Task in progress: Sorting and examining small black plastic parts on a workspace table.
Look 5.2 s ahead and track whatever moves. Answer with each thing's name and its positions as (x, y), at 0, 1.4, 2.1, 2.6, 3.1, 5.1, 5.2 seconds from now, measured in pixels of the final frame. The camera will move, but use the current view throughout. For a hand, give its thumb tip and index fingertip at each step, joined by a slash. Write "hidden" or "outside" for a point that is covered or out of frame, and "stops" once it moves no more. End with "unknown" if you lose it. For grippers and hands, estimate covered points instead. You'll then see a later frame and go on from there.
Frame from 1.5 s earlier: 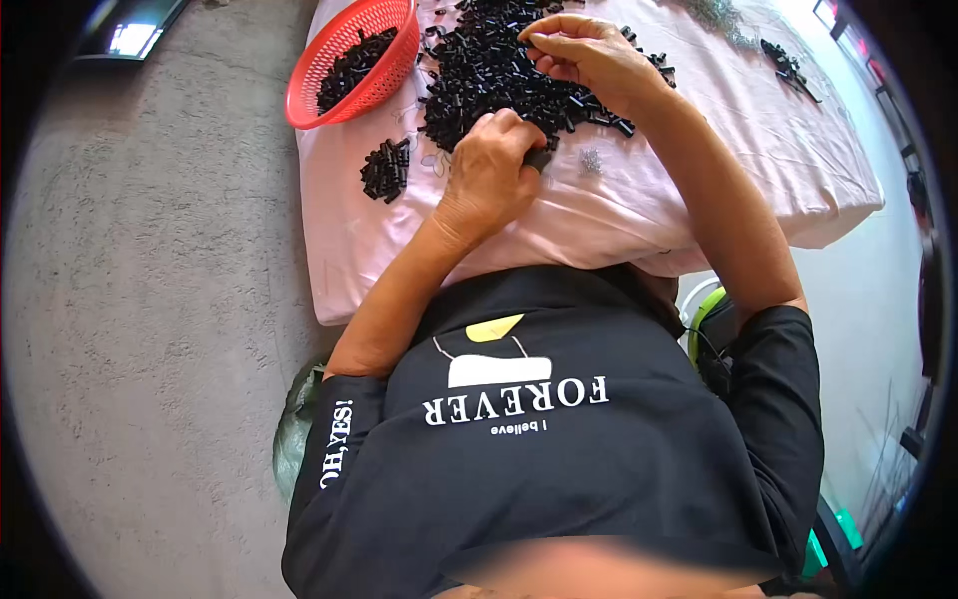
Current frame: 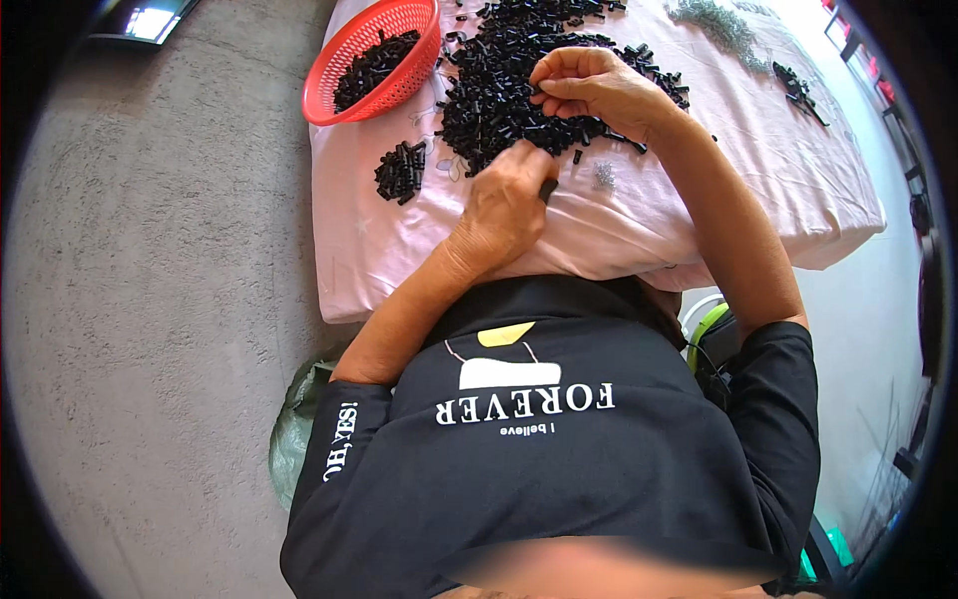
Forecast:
small black plastic part: (536, 87) (531, 99) (532, 102) (526, 109) (525, 111) (524, 124) (523, 125)
left hand: (533, 183)/(547, 173) (506, 138)/(515, 123) (511, 146)/(519, 131) (494, 136)/(506, 113) (494, 138)/(509, 115) (511, 151)/(526, 116) (511, 151)/(525, 116)
right hand: (540, 82)/(532, 83) (535, 90)/(529, 93) (536, 92)/(527, 95) (535, 97)/(523, 100) (533, 99)/(522, 101) (528, 120)/(516, 115) (528, 120)/(517, 115)

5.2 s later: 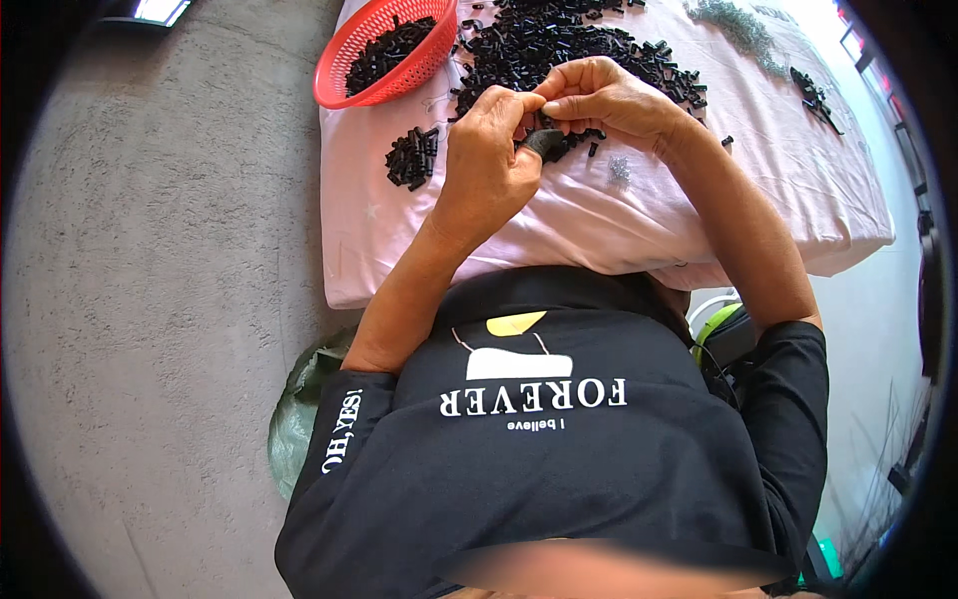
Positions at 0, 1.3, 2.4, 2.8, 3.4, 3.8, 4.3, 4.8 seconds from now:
small black plastic part: hidden hidden hidden (565, 79) (556, 83) (555, 75) (563, 51) (560, 56)
left hand: (526, 142)/(542, 107) (467, 122)/(479, 109) (532, 106)/(537, 92) (551, 96)/(550, 85) (537, 94)/(541, 83) (536, 92)/(546, 74) (565, 152)/(590, 139) (581, 159)/(607, 147)
right hand: (544, 111)/(533, 106) (572, 101)/(566, 90) (575, 89)/(568, 75) (583, 76)/(571, 67) (570, 81)/(560, 78) (564, 69)/(552, 69) (573, 44)/(559, 42) (571, 52)/(557, 49)

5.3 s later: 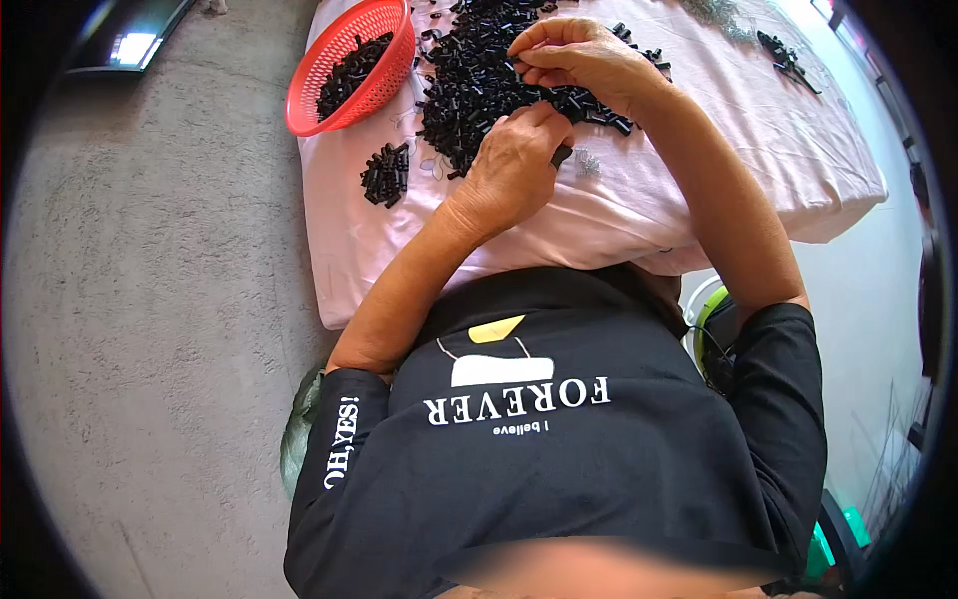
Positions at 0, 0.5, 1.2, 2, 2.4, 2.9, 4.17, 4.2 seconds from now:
left hand: (544, 155)/(564, 139) (485, 119)/(490, 101) (480, 124)/(486, 105) (476, 133)/(492, 106) (486, 130)/(494, 113) (483, 133)/(493, 114) (472, 128)/(486, 99) (472, 128)/(486, 98)
right hand: (523, 53)/(513, 53) (518, 70)/(506, 71) (537, 76)/(529, 70) (557, 71)/(547, 64) (558, 91)/(551, 77) (564, 95)/(556, 82) (512, 98)/(502, 97) (512, 95)/(502, 96)

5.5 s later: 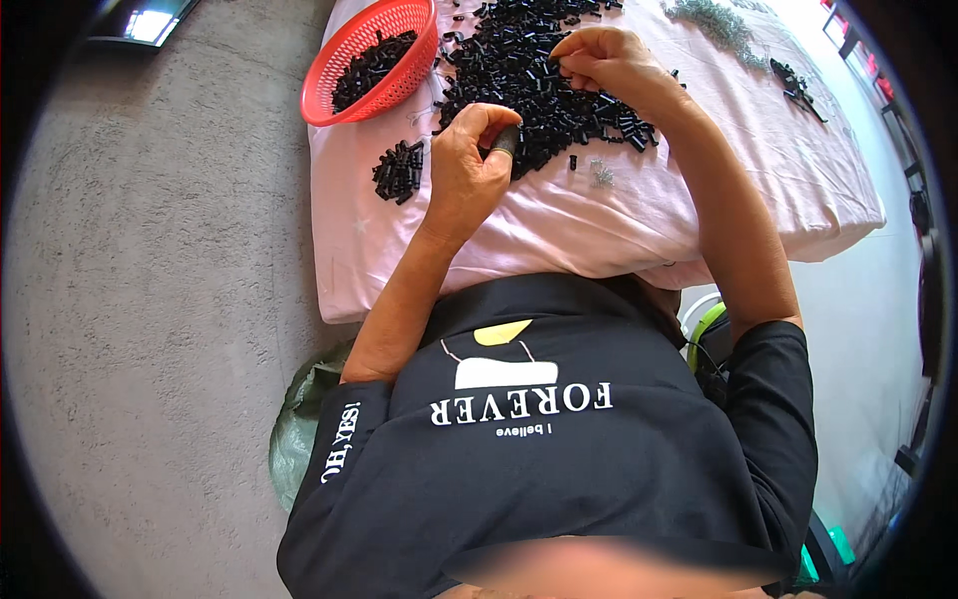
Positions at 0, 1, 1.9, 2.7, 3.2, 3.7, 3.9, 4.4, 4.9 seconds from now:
right hand: (566, 62)/(555, 57) (588, 92)/(588, 86) (571, 44)/(555, 24) (540, 57)/(526, 47) (580, 78)/(555, 79) (599, 54)/(587, 52) (581, 58)/(575, 58) (571, 70)/(567, 63) (560, 89)/(553, 91)

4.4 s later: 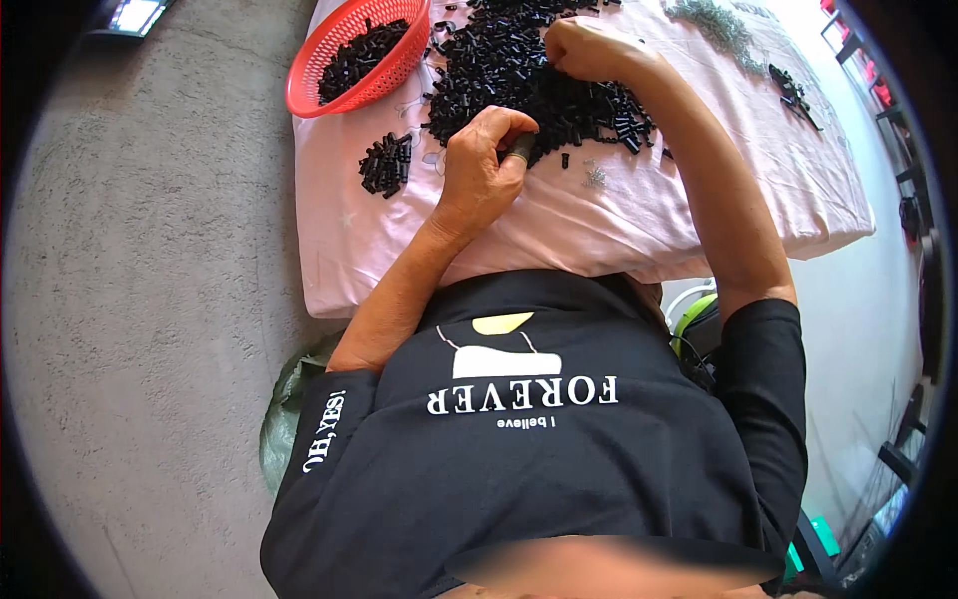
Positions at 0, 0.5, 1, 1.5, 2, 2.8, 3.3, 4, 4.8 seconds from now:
small black plastic part: hidden (543, 82) (521, 96) (521, 82) (519, 87) (528, 86) (531, 75) (520, 94) (508, 110)
left hand: (518, 143)/(528, 130) (509, 121)/(516, 105) (509, 106)/(515, 88) (493, 103)/(497, 82) (490, 112)/(501, 87) (507, 97)/(513, 82) (540, 165)/(566, 154) (496, 125)/(496, 107) (494, 127)/(493, 114)
right hand: (562, 63)/(558, 56) (553, 86)/(545, 88) (526, 103)/(521, 110) (533, 70)/(520, 77) (525, 75)/(518, 78) (537, 79)/(518, 81) (540, 71)/(525, 67) (530, 88)/(512, 87) (517, 103)/(502, 105)

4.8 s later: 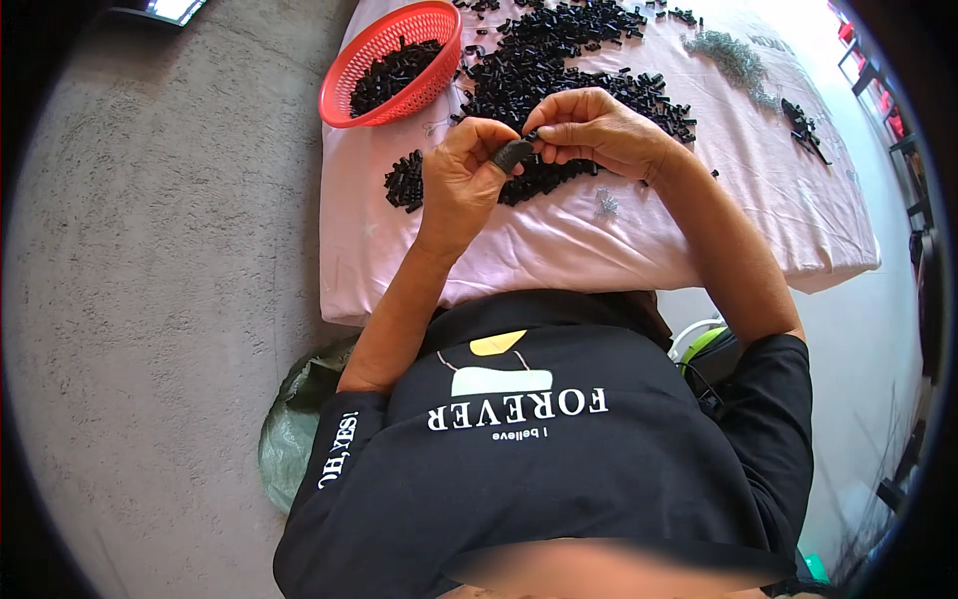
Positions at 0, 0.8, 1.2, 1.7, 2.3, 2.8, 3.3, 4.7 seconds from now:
small black plastic part: (531, 136) (526, 138) (522, 138) (523, 132) (520, 139) (520, 143) (523, 149) (523, 161)
left hand: (516, 152)/(517, 139) (494, 168)/(513, 140) (492, 168)/(510, 142) (488, 163)/(502, 139) (493, 166)/(507, 143) (497, 166)/(506, 146) (507, 174)/(512, 138) (509, 185)/(522, 150)
right hand: (540, 131)/(526, 131) (538, 130)/(523, 128) (534, 132)/(521, 130) (537, 124)/(521, 122) (529, 133)/(516, 131) (526, 138)/(513, 138) (530, 139)/(516, 129) (531, 159)/(523, 152)

